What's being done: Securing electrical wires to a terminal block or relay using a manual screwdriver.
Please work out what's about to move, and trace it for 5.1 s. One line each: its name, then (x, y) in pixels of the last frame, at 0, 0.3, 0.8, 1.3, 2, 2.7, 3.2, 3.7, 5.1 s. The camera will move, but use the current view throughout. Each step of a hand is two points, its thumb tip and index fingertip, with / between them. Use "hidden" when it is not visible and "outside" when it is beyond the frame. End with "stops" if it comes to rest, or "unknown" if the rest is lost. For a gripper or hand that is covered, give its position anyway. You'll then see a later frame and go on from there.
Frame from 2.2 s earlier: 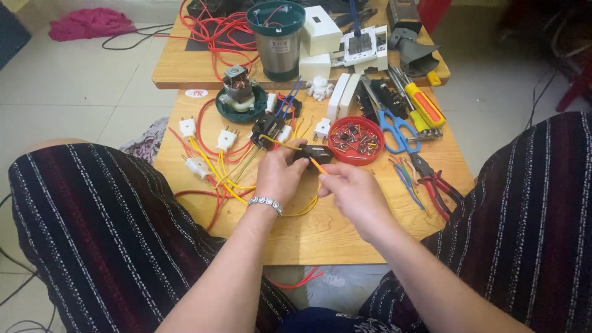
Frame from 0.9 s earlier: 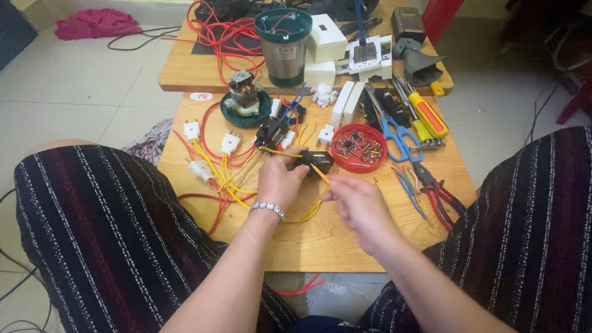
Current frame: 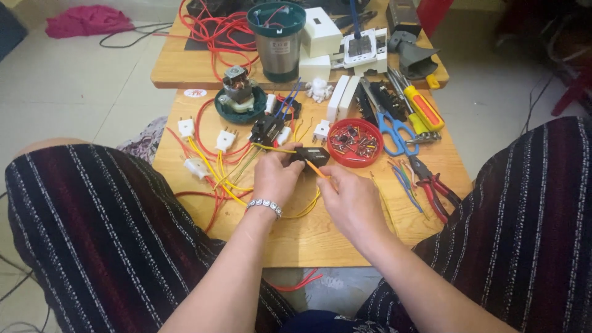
black circuit breaker block: (312, 156) (313, 157) (312, 157) (311, 157) (326, 150) (327, 151) (326, 149) (305, 150) (313, 154)
small orange screwdriver: (319, 173) (318, 172) (320, 180) (319, 170) (354, 177) hidden hidden (320, 160) (324, 164)
short yellow wire: (275, 149) (276, 149) (274, 149) (274, 148) (279, 131) (279, 140) (279, 139) (269, 138) (279, 138)
left hand: (304, 166)/(304, 146) (303, 167)/(304, 149) (303, 166)/(304, 147) (303, 164)/(303, 146) (297, 132)/(303, 132) (300, 139)/(304, 141) (318, 153)/(308, 146) (306, 151)/(290, 138) (313, 163)/(299, 147)
right hand: (321, 183)/(319, 176) (324, 177)/(319, 174) (323, 173)/(315, 176) (321, 176)/(320, 185) (341, 147)/(343, 156) (343, 148)/(343, 155) (342, 146)/(342, 155) (320, 172)/(319, 156) (329, 175)/(326, 168)

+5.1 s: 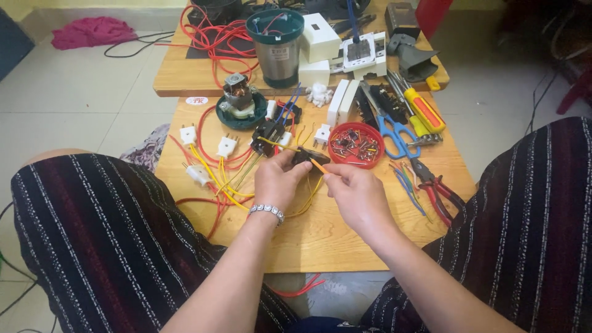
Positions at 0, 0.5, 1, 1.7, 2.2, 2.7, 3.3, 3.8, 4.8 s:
black circuit breaker block: (312, 159) (311, 159) (311, 159) (323, 150) (323, 161) (323, 163) (307, 161) (300, 153) (300, 153)
small orange screwdriver: (322, 169) (323, 172) (326, 175) (348, 144) (347, 149) (346, 151) (392, 160) (331, 168) (351, 173)
short yellow wire: (278, 144) (278, 148) (277, 146) (272, 153) (273, 156) (273, 159) (256, 167) (254, 173) (261, 179)
left hand: (312, 169)/(298, 152) (310, 169)/(298, 155) (310, 169)/(299, 154) (307, 149)/(303, 152) (297, 153)/(307, 160) (302, 151)/(307, 161) (293, 156)/(284, 161) (285, 149)/(283, 160) (282, 151)/(283, 154)
right hand: (327, 180)/(324, 173) (328, 171)/(323, 171) (329, 172)/(321, 174) (339, 144)/(340, 151) (337, 149)/(336, 159) (335, 152)/(336, 162) (376, 169)/(378, 168) (337, 177)/(332, 174) (345, 187)/(349, 189)

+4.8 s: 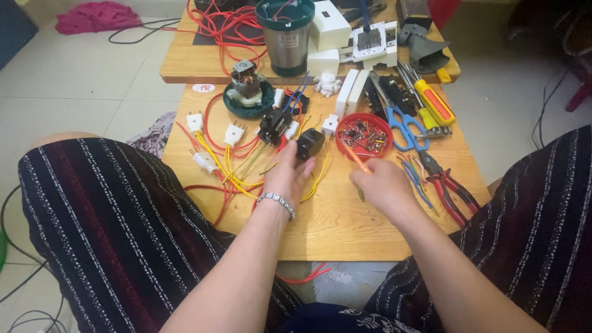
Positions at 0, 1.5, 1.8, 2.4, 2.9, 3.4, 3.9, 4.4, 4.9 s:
black circuit breaker block: (309, 143) (313, 144) (315, 147) (313, 145) (313, 145) (313, 145) (330, 151) (371, 140) (381, 139)
small orange screwdriver: (361, 165) (323, 170) (326, 171) (323, 170) (323, 169) (326, 171) (363, 153) (392, 162) (398, 165)
short yellow wire: (268, 169) (265, 162) (267, 161) (266, 160) (266, 160) (266, 161) (279, 155) (328, 127) (341, 113)
short yellow wire: (352, 186) (352, 186) (352, 186) (352, 186) (352, 186) (352, 186) (352, 186) (346, 186) (324, 164)
left hand: (291, 141)/(291, 144) (294, 141)/(296, 136) (297, 141)/(298, 137) (297, 142)/(297, 136) (296, 142)/(296, 136) (295, 141)/(295, 136) (307, 140)/(313, 142) (328, 192)/(331, 184) (326, 171)/(331, 165)
right hand: (355, 178)/(358, 181) (333, 176)/(327, 177) (332, 182)/(330, 175) (333, 178)/(327, 174) (332, 180)/(327, 174) (331, 182)/(328, 169) (344, 142)/(354, 145) (391, 128)/(381, 147) (405, 130)/(388, 148)

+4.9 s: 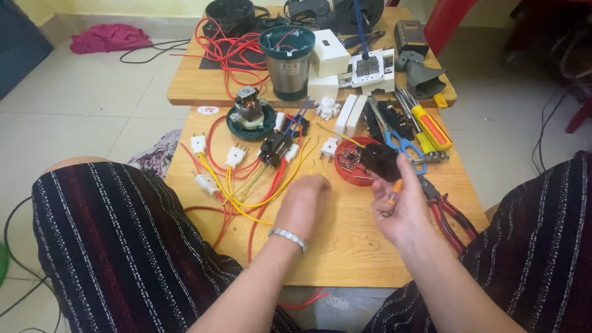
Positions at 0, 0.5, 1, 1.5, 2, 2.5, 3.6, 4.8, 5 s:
black circuit breaker block: (380, 161) (357, 167) (353, 169) (350, 167) (346, 167) (343, 168) (342, 169) (334, 173) (335, 172)
small orange screwdriver: (397, 187) (376, 187) (375, 187) (374, 186) (372, 185) (373, 181) (369, 183) (363, 184) (364, 183)
short yellow wire: (340, 135) (315, 149) (309, 156) (303, 157) (301, 157) (298, 161) (296, 162) (290, 167) (290, 163)
short yellow wire: (324, 189) (302, 165) (304, 166) (304, 168) (302, 168) (298, 169) (294, 176) (288, 175) (287, 175)
left hand: (326, 192)/(331, 185) (314, 165)/(310, 166) (319, 167)/(311, 163) (317, 170)/(311, 165) (317, 170)/(312, 162) (318, 173)/(313, 167) (311, 164)/(313, 167) (310, 162)/(319, 168) (311, 163)/(316, 172)
right hand: (403, 154)/(387, 170) (379, 159)/(364, 172) (373, 160)/(362, 171) (367, 159)/(361, 173) (362, 158)/(359, 171) (359, 161)/(361, 171) (355, 162)/(359, 173) (352, 165)/(353, 175) (351, 166)/(354, 176)

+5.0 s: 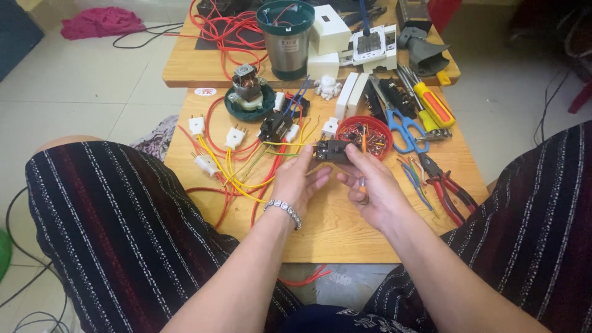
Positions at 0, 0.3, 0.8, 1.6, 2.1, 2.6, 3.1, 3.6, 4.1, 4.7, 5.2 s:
small orange screwdriver: (364, 162) (363, 165) (357, 165) (364, 170) (361, 171) (360, 172) (358, 173) stops
left hand: (309, 142)/(314, 153) (308, 144)/(313, 155) (302, 141)/(308, 151) (307, 144)/(301, 143) (307, 142)/(303, 152) (311, 146)/(305, 157) (312, 148)/(304, 157) (312, 148)/(304, 157) (302, 141)/(305, 150) (305, 142)/(313, 149) (307, 141)/(315, 147)

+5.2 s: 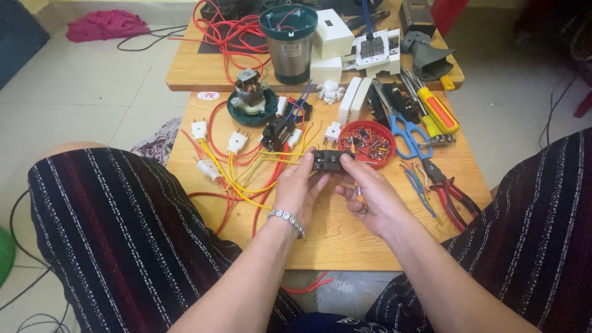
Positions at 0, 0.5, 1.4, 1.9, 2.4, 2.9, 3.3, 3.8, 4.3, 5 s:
black circuit breaker block: (330, 161) (331, 160) (310, 151) (311, 156) (311, 155) (312, 156) (314, 157) (315, 157) (319, 158) (321, 160)
small orange screwdriver: (357, 179) (357, 181) (318, 173) (319, 175) (321, 174) (322, 175) (322, 175) (331, 180) stops
short yellow wire: (283, 153) (283, 153) (263, 155) (263, 155) (264, 156) (265, 156) (267, 153) (270, 151) (275, 149) (280, 149)
short yellow wire: (282, 160) (283, 160) (264, 163) (265, 161) (265, 161) (265, 161) (268, 158) (271, 155) (277, 155) (280, 155)
left hand: (309, 149)/(317, 154) (317, 150)/(318, 156) (295, 145)/(293, 143) (287, 141)/(296, 140) (288, 148)/(294, 154) (291, 148)/(299, 151) (292, 151)/(299, 146) (297, 151)/(303, 160) (301, 152)/(309, 171) (305, 155)/(308, 148)
right hand: (342, 152)/(344, 163) (343, 154)/(344, 162) (328, 186)/(322, 176) (329, 189)/(323, 179) (332, 189)/(325, 178) (333, 188)/(326, 179) (333, 186)/(327, 177) (329, 189)/(327, 176) (336, 181)/(328, 178) (337, 182)/(330, 190)

